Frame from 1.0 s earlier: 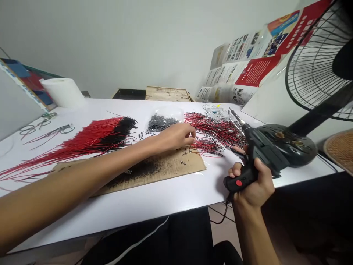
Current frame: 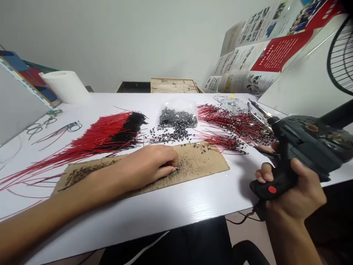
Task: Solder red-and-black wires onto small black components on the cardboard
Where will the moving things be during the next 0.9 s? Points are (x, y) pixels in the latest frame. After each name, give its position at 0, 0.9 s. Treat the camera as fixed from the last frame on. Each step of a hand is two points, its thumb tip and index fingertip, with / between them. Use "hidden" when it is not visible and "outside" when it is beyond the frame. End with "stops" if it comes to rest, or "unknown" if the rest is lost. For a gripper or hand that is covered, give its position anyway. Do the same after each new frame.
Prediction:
black soldering gun: (302, 149) (295, 151)
right hand: (298, 162)/(273, 149) (293, 162)/(275, 163)

